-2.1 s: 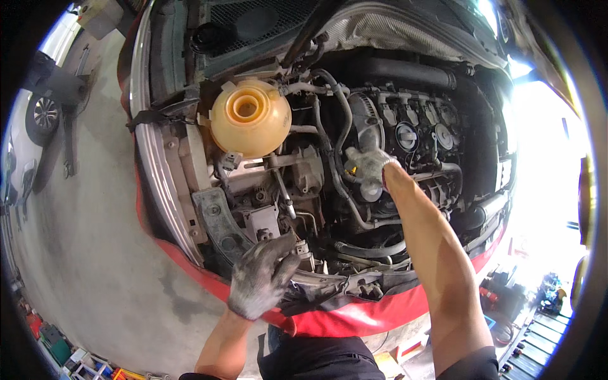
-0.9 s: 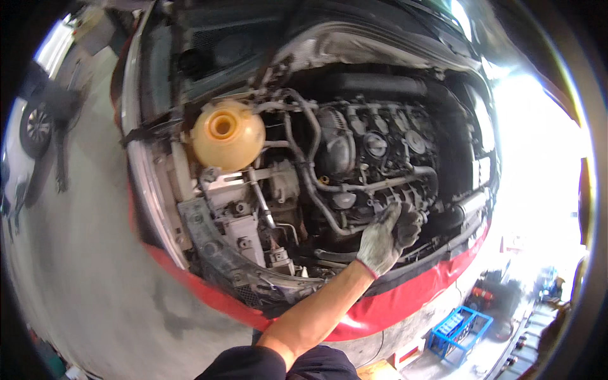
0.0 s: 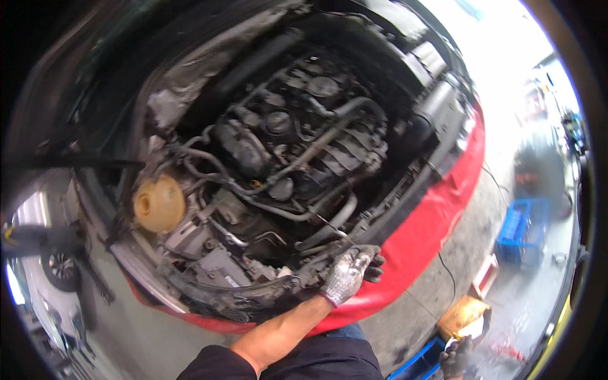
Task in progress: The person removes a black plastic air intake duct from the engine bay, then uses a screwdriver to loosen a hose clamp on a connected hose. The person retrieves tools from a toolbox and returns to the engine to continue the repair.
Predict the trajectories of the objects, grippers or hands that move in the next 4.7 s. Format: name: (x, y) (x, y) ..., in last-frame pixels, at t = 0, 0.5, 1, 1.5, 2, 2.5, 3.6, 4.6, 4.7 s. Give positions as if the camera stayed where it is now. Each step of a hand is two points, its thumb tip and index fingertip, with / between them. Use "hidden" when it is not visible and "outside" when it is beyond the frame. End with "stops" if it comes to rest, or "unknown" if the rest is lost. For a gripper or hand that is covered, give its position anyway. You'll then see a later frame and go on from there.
oil dipstick with yellow handle: (404, 289) (309, 188) (282, 186) (258, 185) stops
left hand: (368, 248)/(377, 251) (291, 178)/(302, 176) (265, 169)/(271, 163) (262, 235)/(276, 232) (237, 232)/(246, 222) (327, 242)/(314, 224) (366, 241)/(373, 225) (479, 317)/(477, 314) (475, 321)/(472, 319)
right hand: (470, 339)/(465, 337) (519, 232)/(513, 231) (341, 40)/(345, 46) (243, 174)/(253, 179) (241, 175)/(261, 180) outside (394, 376)/outside (410, 371)/(404, 370) (411, 373)/(406, 372)

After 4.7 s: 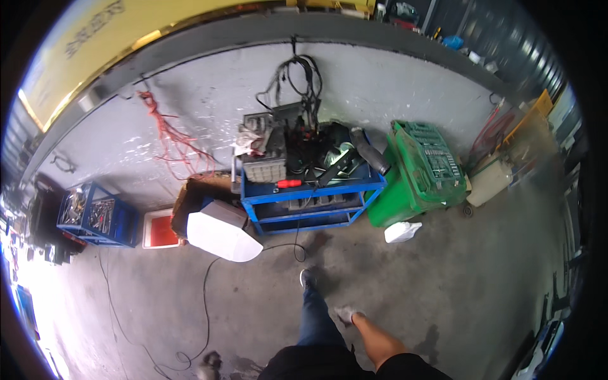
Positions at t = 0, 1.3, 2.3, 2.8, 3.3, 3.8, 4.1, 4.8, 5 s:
black-handled screwdriver: hidden (363, 199) (185, 379) outside hidden hidden hidden hidden hidden
left hand: (213, 354)/(215, 351) (246, 305)/(243, 306) outside outside outside unknown
right hand: (334, 314)/(338, 316) (370, 204)/(375, 202) (169, 363)/(174, 363) outside unknown

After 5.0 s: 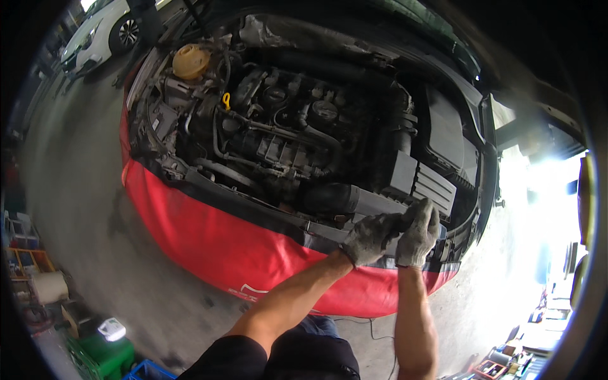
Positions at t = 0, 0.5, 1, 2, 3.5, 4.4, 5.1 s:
black-handled screwdriver: (401, 226) (391, 213) (377, 218) (378, 224) (376, 221) stops
left hand: (394, 237)/(401, 221) (384, 233)/(393, 220) (373, 227)/(371, 215) (377, 226)/(375, 217) (368, 225)/(365, 219) stops
right hand: (429, 200)/(416, 202) (406, 186)/(394, 190) (390, 186)/(385, 206) (380, 216)/(392, 208) (388, 218)/(395, 208) (393, 232)/(388, 211) (392, 219)/(396, 210)

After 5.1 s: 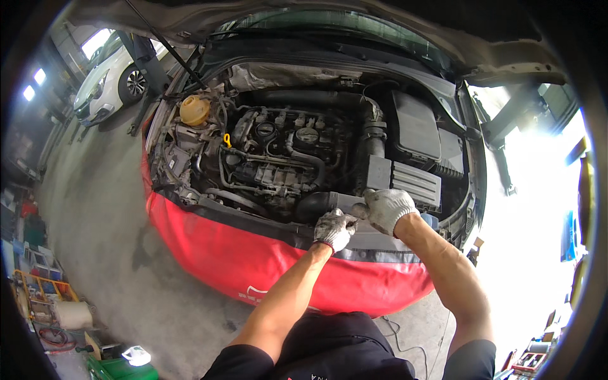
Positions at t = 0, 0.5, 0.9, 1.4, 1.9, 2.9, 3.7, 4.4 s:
black-handled screwdriver: (357, 218) (361, 217) (357, 214) (387, 215) (396, 221) (400, 213) (396, 220) (399, 221)
left hand: (352, 227)/(351, 222) (353, 229)/(350, 222) (350, 230)/(350, 222) (354, 229)/(348, 227) (353, 229)/(350, 226) (355, 228)/(347, 225) (358, 225)/(349, 224) (390, 226)/(387, 222)
right hand: (365, 212)/(371, 205) (361, 213)/(371, 204) (360, 216)/(363, 198) (390, 208)/(393, 201) (404, 216)/(404, 207) (401, 189)/(395, 201) (402, 222)/(399, 215) (405, 214)/(412, 207)

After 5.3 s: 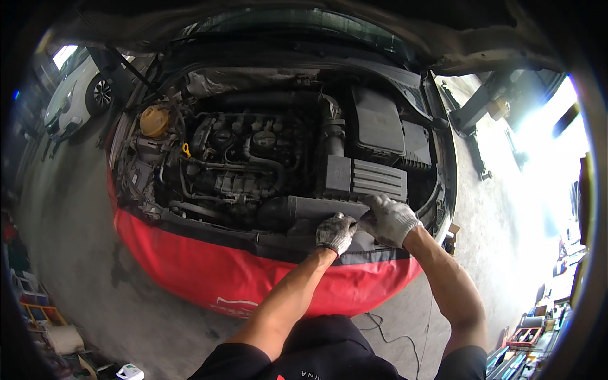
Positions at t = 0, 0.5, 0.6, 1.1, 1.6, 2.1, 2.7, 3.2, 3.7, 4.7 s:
black-handled screwdriver: (361, 219) (361, 219) (362, 219) (361, 221) (359, 220) (362, 219) (361, 219) (359, 222) (359, 221) (379, 217)
right hand: (364, 216)/(373, 207) (364, 222)/(369, 208) (367, 216)/(374, 204) (366, 221)/(373, 210) (370, 220)/(374, 214) (368, 216)/(377, 210) (364, 215)/(375, 205) (365, 219)/(372, 208) (369, 215)/(381, 207) (395, 205)/(396, 197)

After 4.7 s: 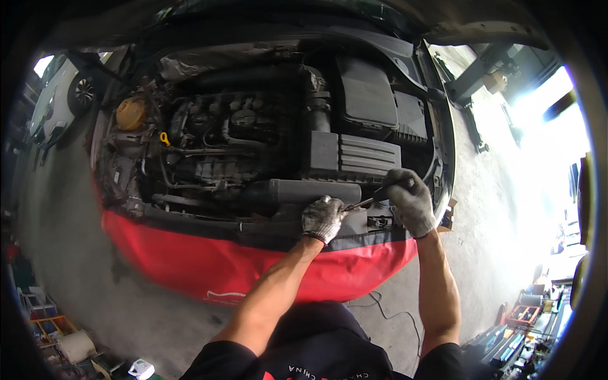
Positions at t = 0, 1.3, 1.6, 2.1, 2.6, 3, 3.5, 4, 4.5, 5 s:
black-handled screwdriver: (372, 199) (387, 227) (383, 221) (389, 223) (391, 229) (382, 231) (383, 224) (355, 158) hidden hidden
black plastic air intake duct: (301, 192) (309, 205) (309, 214) (306, 208) (306, 200) (305, 197) (308, 197) (306, 205) (297, 191) (288, 194)
left hand: (347, 209)/(341, 209) (243, 203)/(237, 204) (254, 236)/(241, 198) (252, 228)/(245, 193) (257, 220)/(244, 190) (258, 216)/(241, 186) (260, 217)/(239, 192) (259, 218)/(242, 189) (246, 199)/(243, 191) (232, 202)/(233, 199)
right hand: (389, 187)/(390, 177) (358, 217)/(356, 203) (356, 216)/(357, 203) (355, 215)/(360, 207) (353, 211)/(357, 209) (351, 207)/(356, 203) (348, 203)/(348, 195) (294, 146)/(306, 150) (352, 218)/(354, 203) (336, 222)/(346, 203)

